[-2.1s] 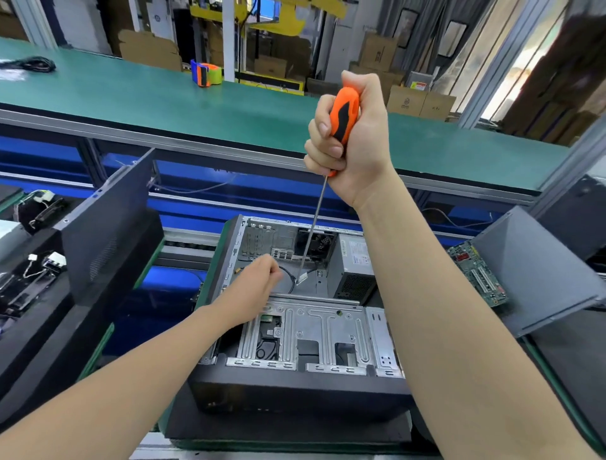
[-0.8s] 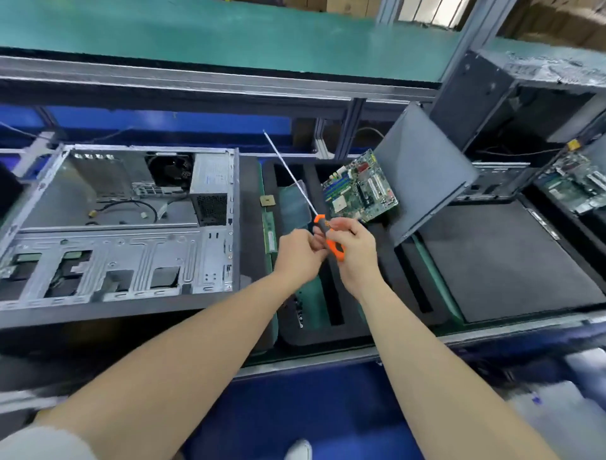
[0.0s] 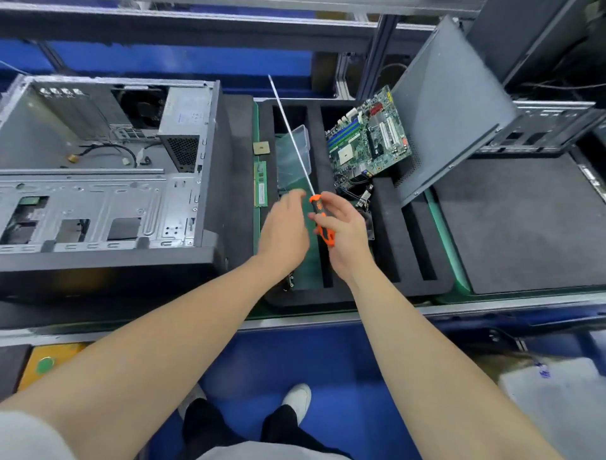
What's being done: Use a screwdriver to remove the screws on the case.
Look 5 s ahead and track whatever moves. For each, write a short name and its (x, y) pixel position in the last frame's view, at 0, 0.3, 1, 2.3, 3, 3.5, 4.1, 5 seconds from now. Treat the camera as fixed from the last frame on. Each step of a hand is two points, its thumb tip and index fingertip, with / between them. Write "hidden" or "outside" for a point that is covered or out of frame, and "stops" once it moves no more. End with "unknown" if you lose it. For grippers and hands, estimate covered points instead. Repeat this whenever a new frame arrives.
orange and black long screwdriver: (313, 194) (279, 123) outside outside outside outside outside outside
left hand: (299, 225)/(304, 198) (234, 137)/(261, 85) outside outside outside outside/(18, 162) outside/(19, 158) outside/(9, 158)
right hand: (315, 222)/(319, 199) (302, 151)/(293, 129) outside outside outside outside outside outside

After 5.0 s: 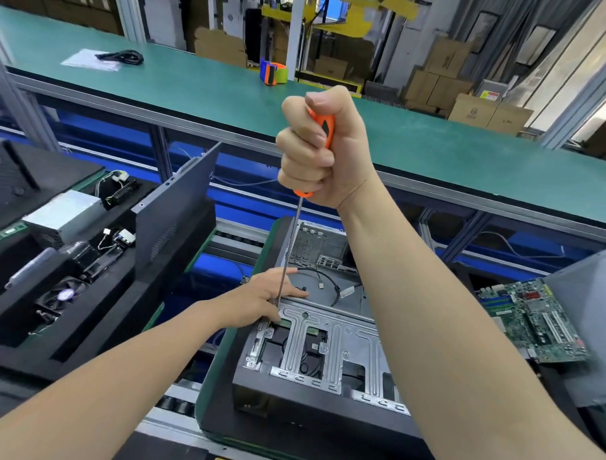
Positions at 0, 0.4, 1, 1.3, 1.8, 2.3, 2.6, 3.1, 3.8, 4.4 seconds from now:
orange and black long screwdriver: (302, 195) (311, 184) (295, 198) (305, 203) (330, 200) (295, 212) (302, 195) (309, 196) stops
left hand: (277, 315)/(311, 295) (286, 293)/(304, 298) (298, 296)/(291, 305) (301, 301)/(294, 306) (302, 298)/(297, 298) (301, 297)/(291, 303) stops
right hand: (288, 112)/(308, 139) (324, 91)/(308, 123) (279, 103)/(295, 145) (277, 114)/(293, 156) (361, 111)/(335, 144) (267, 115)/(288, 157) (288, 99)/(291, 135) (337, 86)/(327, 140) (300, 87)/(296, 138) (316, 98)/(308, 134)

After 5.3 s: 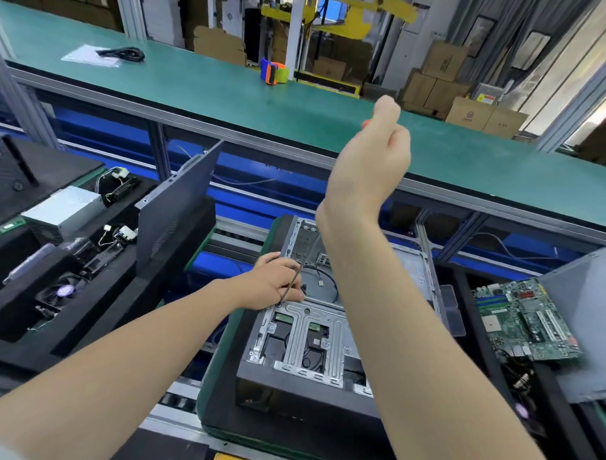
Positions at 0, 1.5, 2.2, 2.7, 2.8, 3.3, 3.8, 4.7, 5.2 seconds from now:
orange and black long screwdriver: (339, 194) (308, 190) (307, 184) (314, 190) (312, 189) (317, 180) (337, 179) (349, 187) (349, 182)
left hand: (301, 296)/(288, 296) (302, 295)/(289, 299) (301, 295)/(289, 299) (301, 295)/(289, 300) (302, 295)/(290, 301) (301, 293)/(295, 303) (275, 302)/(283, 304) (277, 303)/(271, 299) (285, 293)/(279, 297)
right hand: (382, 110)/(362, 142) (309, 89)/(313, 138) (315, 88)/(307, 129) (315, 105)/(320, 135) (307, 109)/(322, 134) (323, 89)/(309, 126) (359, 81)/(334, 127) (367, 92)/(344, 133) (369, 88)/(346, 129)

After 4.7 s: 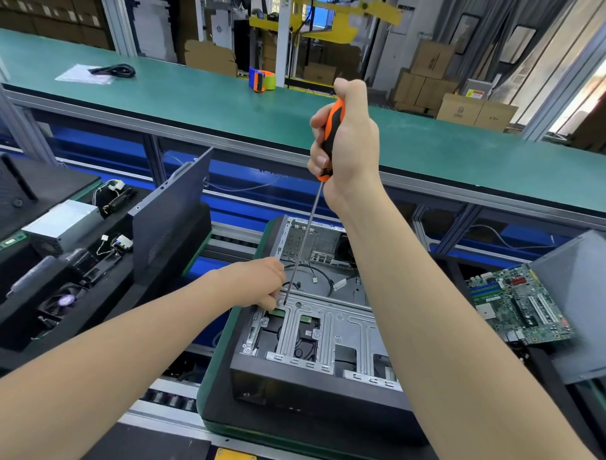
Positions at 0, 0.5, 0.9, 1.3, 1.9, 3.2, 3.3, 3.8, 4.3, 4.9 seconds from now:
orange and black long screwdriver: (323, 180) (323, 176) (301, 183) (300, 180) (296, 181) (293, 179) (291, 179) (287, 181) (304, 184) (294, 178)
left hand: (270, 298)/(263, 295) (276, 288)/(271, 293) (255, 278)/(275, 299) (256, 278)/(278, 292) (256, 279)/(275, 296) (271, 296)/(264, 296) (270, 297)/(262, 296) (275, 298)/(269, 296) stops
right hand: (332, 92)/(314, 130) (334, 88)/(314, 126) (309, 99)/(295, 137) (307, 97)/(293, 134) (301, 97)/(288, 135) (301, 93)/(287, 129) (300, 92)/(284, 127) (295, 98)/(271, 125) (316, 100)/(295, 134) (292, 95)/(287, 136)

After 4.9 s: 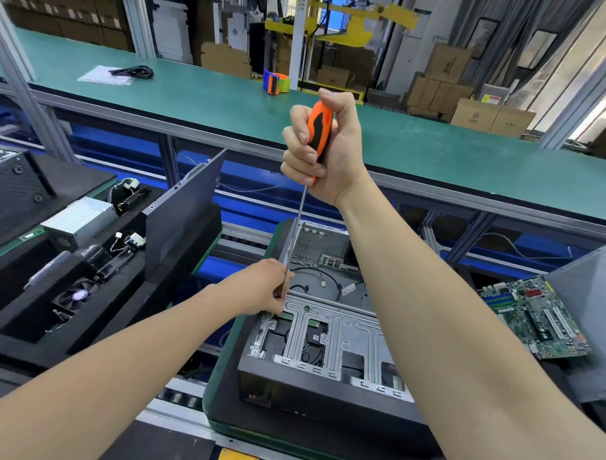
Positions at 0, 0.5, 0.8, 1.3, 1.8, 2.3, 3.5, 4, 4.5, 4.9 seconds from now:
orange and black long screwdriver: (308, 183) (308, 175) (316, 165) (397, 190) (567, 226) (528, 327) (489, 384) (510, 347) (472, 283) (426, 231)
left hand: (282, 298)/(280, 297) (280, 294)/(278, 291) (286, 281)/(286, 281) (340, 295)/(347, 293) (469, 316)/(457, 327) (511, 369)/(518, 370) (486, 448)/(493, 439) (499, 371)/(526, 338) (387, 274)/(409, 250) (325, 276)/(332, 276)
right hand: (308, 101)/(302, 142) (306, 89)/(300, 128) (316, 71)/(306, 114) (378, 116)/(400, 146) (573, 183)/(566, 225) (537, 343)/(539, 341) (498, 420)/(488, 386) (510, 378)/(510, 355) (492, 297)/(486, 282) (450, 193)/(461, 184)

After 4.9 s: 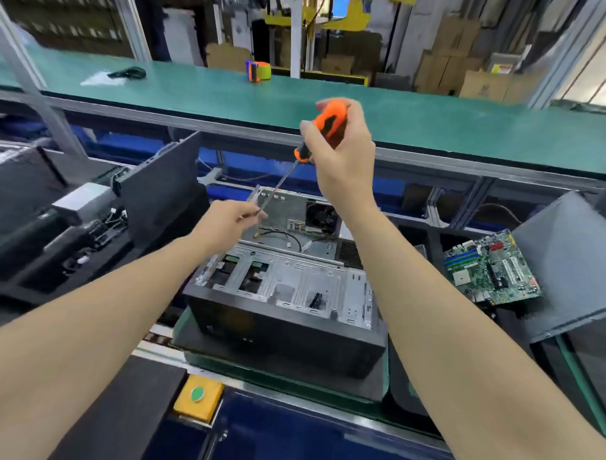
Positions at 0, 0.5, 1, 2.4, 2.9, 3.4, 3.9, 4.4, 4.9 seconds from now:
orange and black long screwdriver: (299, 158) (246, 154) (251, 154) (258, 155) (264, 156) (264, 156) (255, 153) (273, 158) (236, 148)
left hand: (255, 219)/(264, 220) (262, 250)/(260, 259) (265, 248)/(263, 257) (264, 252)/(263, 259) (278, 276)/(293, 245) (277, 283)/(272, 254) (281, 283)/(272, 254) (281, 282)/(279, 254) (279, 282)/(270, 255)
right hand: (309, 123)/(321, 115) (231, 107)/(243, 95) (237, 106)/(247, 92) (248, 111)/(250, 100) (270, 70)/(260, 114) (267, 82)/(265, 118) (244, 86)/(256, 124) (283, 81)/(273, 110) (208, 85)/(234, 106)

